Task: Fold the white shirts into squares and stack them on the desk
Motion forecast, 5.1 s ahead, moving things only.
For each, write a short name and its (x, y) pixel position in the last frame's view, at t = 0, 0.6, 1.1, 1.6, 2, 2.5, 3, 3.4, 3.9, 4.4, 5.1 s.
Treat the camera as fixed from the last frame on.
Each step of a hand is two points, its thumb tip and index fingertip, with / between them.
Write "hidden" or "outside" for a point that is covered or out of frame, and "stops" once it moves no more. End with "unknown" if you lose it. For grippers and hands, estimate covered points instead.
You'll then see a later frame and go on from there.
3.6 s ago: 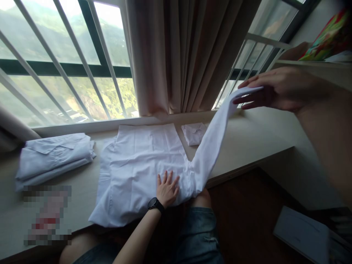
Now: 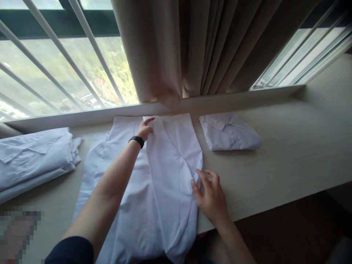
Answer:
white long-sleeved shirt: (143, 185) (145, 184) (139, 184) (135, 186) (132, 193) (132, 201) (131, 200) (135, 196) (135, 196) (137, 200) (138, 196)
left hand: (153, 131)/(155, 119) (145, 127)/(144, 118) (178, 157)/(182, 149) (170, 154)/(171, 146) (183, 181)/(185, 166) (187, 198)/(189, 182) (184, 194)/(180, 177) (175, 199)/(176, 182) outside outside outside/(41, 258)
right hand: (195, 187)/(197, 176) (194, 180)/(194, 171) (199, 176)/(196, 167) (193, 179)/(195, 167) (197, 180)/(196, 167) (197, 184)/(199, 184) (193, 194)/(192, 184) (187, 198)/(183, 183) (171, 240)/(166, 220) (170, 240)/(165, 222) (171, 239)/(167, 219)

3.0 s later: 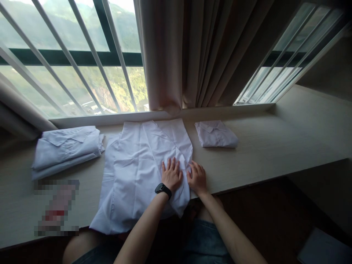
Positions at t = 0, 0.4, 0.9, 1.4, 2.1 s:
left hand: (182, 172)/(180, 162) (176, 174)/(177, 164) (118, 239)/(110, 233) (87, 223)/(100, 216) (85, 205)/(93, 199)
right hand: (189, 172)/(188, 166) (184, 176)/(182, 166) (173, 199)/(170, 186) stops

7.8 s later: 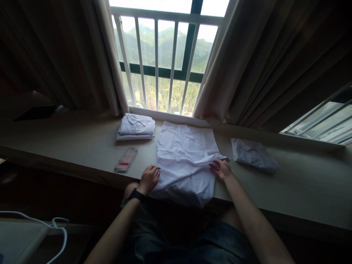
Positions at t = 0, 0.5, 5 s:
left hand: (160, 171)/(161, 169) (166, 155)/(165, 155) (177, 167)/(179, 158)

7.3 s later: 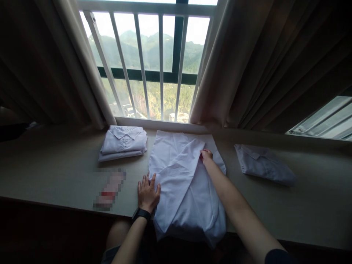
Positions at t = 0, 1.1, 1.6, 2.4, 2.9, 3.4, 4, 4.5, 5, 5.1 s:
left hand: (158, 184)/(155, 174) (157, 184)/(155, 173) (158, 184)/(155, 173) (158, 184)/(155, 173) (159, 183)/(155, 173) (160, 183)/(155, 174) (159, 184)/(154, 173) (182, 142)/(182, 139) (182, 131)/(178, 126) (178, 131)/(176, 128)
right hand: (199, 150)/(200, 148) (186, 137)/(188, 135) (192, 136)/(193, 135) (196, 135)/(198, 134) (208, 143)/(208, 143) (199, 213)/(197, 200) (210, 213)/(206, 205) (217, 197)/(216, 185) (217, 197)/(217, 182) (216, 196)/(218, 182)

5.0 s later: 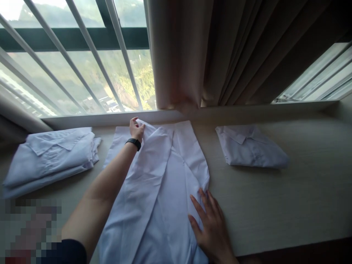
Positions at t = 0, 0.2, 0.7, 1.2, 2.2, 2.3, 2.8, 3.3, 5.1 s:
white long-sleeved shirt: (157, 192) (157, 194) (156, 197) (153, 197) (153, 197) (154, 196) (155, 185) (152, 187) (151, 191)
left hand: (145, 125)/(139, 119) (139, 126)/(136, 122) (141, 135)/(136, 132) (153, 173)/(149, 158) (156, 175)/(153, 163) (155, 175)/(153, 163) (154, 175)/(152, 163) (154, 175)/(151, 162) (138, 149)/(137, 145)
right hand: (193, 215)/(191, 196) (192, 214)/(193, 195) (194, 215)/(196, 194) (170, 143)/(173, 141) (151, 140)/(147, 134) (145, 136)/(142, 133) (140, 133)/(142, 130) (133, 139)/(135, 133) unknown

